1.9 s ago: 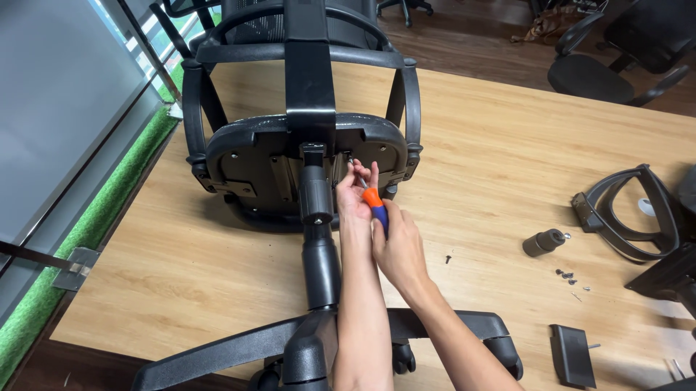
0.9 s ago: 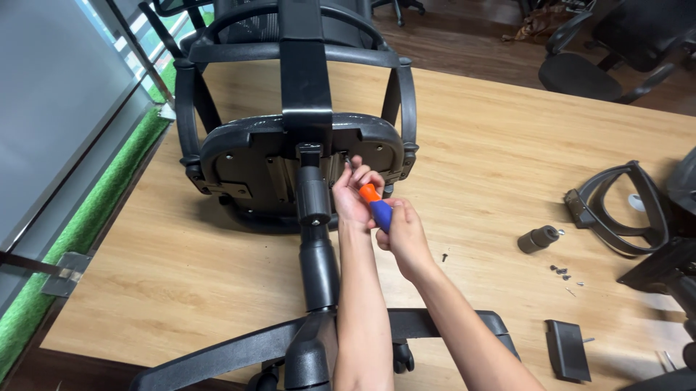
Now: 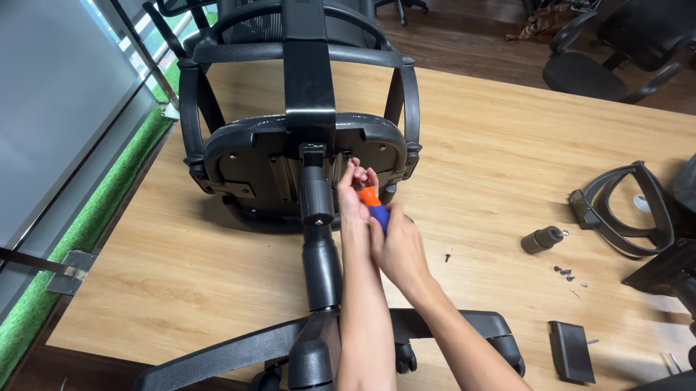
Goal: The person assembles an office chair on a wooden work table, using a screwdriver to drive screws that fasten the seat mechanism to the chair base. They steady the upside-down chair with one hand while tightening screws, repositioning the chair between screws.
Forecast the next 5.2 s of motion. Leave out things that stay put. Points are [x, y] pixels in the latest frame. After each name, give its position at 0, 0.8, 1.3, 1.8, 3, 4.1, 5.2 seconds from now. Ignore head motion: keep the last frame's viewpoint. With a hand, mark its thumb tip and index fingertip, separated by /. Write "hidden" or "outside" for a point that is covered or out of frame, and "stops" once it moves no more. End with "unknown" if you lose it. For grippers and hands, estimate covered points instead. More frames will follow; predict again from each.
left hand: [350, 161]/[355, 160] [349, 159]/[361, 169] [354, 162]/[366, 167] [353, 161]/[368, 174] [354, 167]/[361, 166] [353, 168]/[357, 165] [353, 167]/[356, 156]
right hand: [375, 216]/[387, 206] [383, 200]/[377, 214] [380, 207]/[383, 213] [377, 221]/[393, 216] [405, 223]/[404, 215] [405, 224]/[399, 219] [374, 235]/[386, 214]

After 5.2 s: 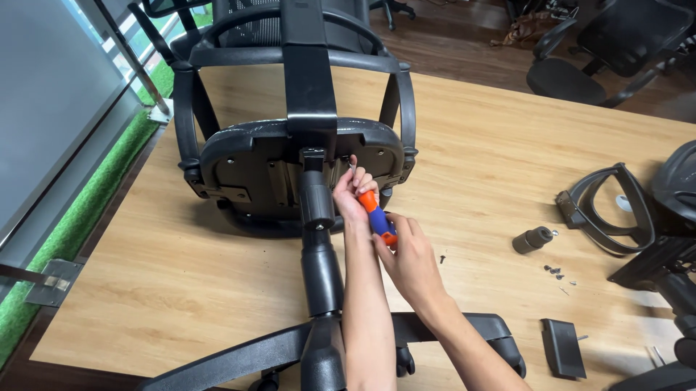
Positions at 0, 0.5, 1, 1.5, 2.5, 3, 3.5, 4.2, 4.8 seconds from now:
orange and blue screwdriver: [370, 203] [370, 202] [373, 204] [367, 202] [374, 199] [379, 198] [475, 210] [459, 239] [484, 199]
small black screw: [442, 258] [442, 258] [442, 258] [442, 258] [442, 258] [442, 258] [442, 258] [444, 242] [433, 211]
left hand: [350, 169]/[353, 158] [352, 167]/[357, 156] [355, 166]/[357, 171] [349, 164]/[354, 174] [358, 163]/[364, 174] [363, 160]/[372, 172] [472, 183]/[476, 192] [445, 247]/[436, 237] [458, 197]/[457, 196]
right hand: [375, 237]/[386, 216] [373, 233]/[385, 210] [387, 216]/[397, 205] [387, 205]/[374, 219] [369, 208]/[386, 208] [377, 205]/[384, 213] [468, 220]/[462, 220] [451, 240]/[453, 240] [467, 197]/[465, 199]

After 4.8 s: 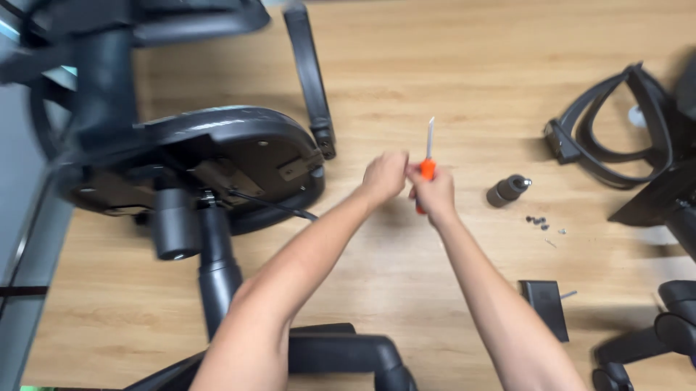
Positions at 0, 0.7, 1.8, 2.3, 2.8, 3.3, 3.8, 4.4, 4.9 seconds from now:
orange and blue screwdriver: [427, 168] [218, 141] [156, 286] [157, 284] [146, 283] [148, 284] [147, 284] [157, 280] [161, 283]
small black screw: [355, 199] [163, 146] [166, 214] [158, 216] [174, 205] hidden hidden [175, 214] [156, 216]
left hand: [402, 169]/[401, 167] [201, 131]/[209, 112] [164, 209]/[183, 206] [160, 207]/[177, 206] [169, 203]/[190, 202] [165, 203]/[188, 203] [166, 203]/[188, 205] [176, 212]/[190, 213] [160, 213]/[178, 214]
right hand: [407, 169]/[407, 172] [167, 156]/[188, 147] [137, 295]/[159, 297] [140, 293]/[161, 299] [130, 291]/[149, 297] [133, 291]/[153, 300] [137, 287]/[148, 300] [144, 300]/[154, 297] [147, 299]/[162, 297]

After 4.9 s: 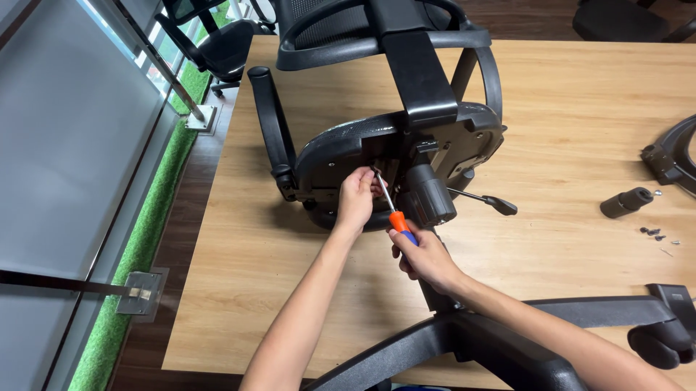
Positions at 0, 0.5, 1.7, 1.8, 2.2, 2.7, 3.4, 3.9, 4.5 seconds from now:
orange and blue screwdriver: [397, 220] [396, 220] [395, 216] [395, 217] [390, 218] [389, 218] [382, 217] stops
left hand: [371, 170]/[381, 173] [368, 173]/[378, 173] [370, 172]/[379, 173] [377, 175]/[389, 173] [381, 190]/[389, 190] [386, 187]/[388, 192] [375, 186]/[385, 193] [379, 187]/[390, 194] [374, 186]/[383, 193]
right hand: [391, 232]/[388, 237] [391, 233]/[386, 234] [400, 225]/[381, 223] [401, 224]/[383, 225] [393, 225]/[389, 238] [389, 237]/[387, 239] [384, 228]/[382, 234] [401, 218]/[378, 233] [401, 226]/[382, 237]

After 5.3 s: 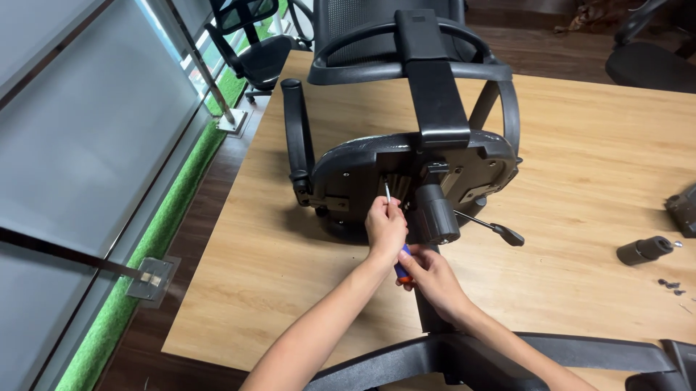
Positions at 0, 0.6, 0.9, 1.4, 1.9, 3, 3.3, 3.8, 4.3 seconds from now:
orange and blue screwdriver: [397, 234] [396, 231] [392, 230] [393, 230] [394, 235] [401, 232] [389, 233] [390, 224] [389, 213]
left hand: [394, 201]/[400, 204] [390, 204]/[400, 219] [387, 205]/[396, 213] [389, 204]/[394, 210] [397, 213]/[400, 218] [400, 213]/[404, 208] [391, 212]/[391, 209] [392, 204]/[387, 202] [389, 196]/[396, 197]
right hand: [403, 253]/[395, 254] [395, 258]/[395, 253] [406, 252]/[388, 256] [408, 248]/[390, 257] [398, 258]/[392, 264] [417, 243]/[396, 254] [409, 264]/[403, 270] [401, 214]/[414, 212] [379, 235]/[397, 223]

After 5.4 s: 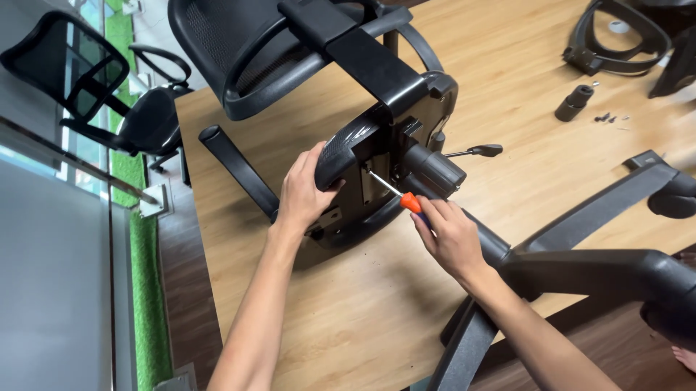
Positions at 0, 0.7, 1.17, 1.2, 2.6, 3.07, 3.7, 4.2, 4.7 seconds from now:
left hand: [342, 182]/[325, 141] [361, 180]/[322, 147] [368, 180]/[334, 136] [368, 180]/[335, 136] [369, 181]/[338, 139] [364, 181]/[339, 139] [362, 179]/[338, 138] [368, 180]/[336, 137] [372, 179]/[343, 137]
right hand: [413, 215]/[419, 196] [420, 204]/[409, 214] [416, 213]/[407, 224] [418, 211]/[406, 229] [411, 224]/[417, 214] [412, 216]/[408, 232] [409, 220]/[414, 206] [416, 209]/[406, 224] [410, 216]/[422, 198]

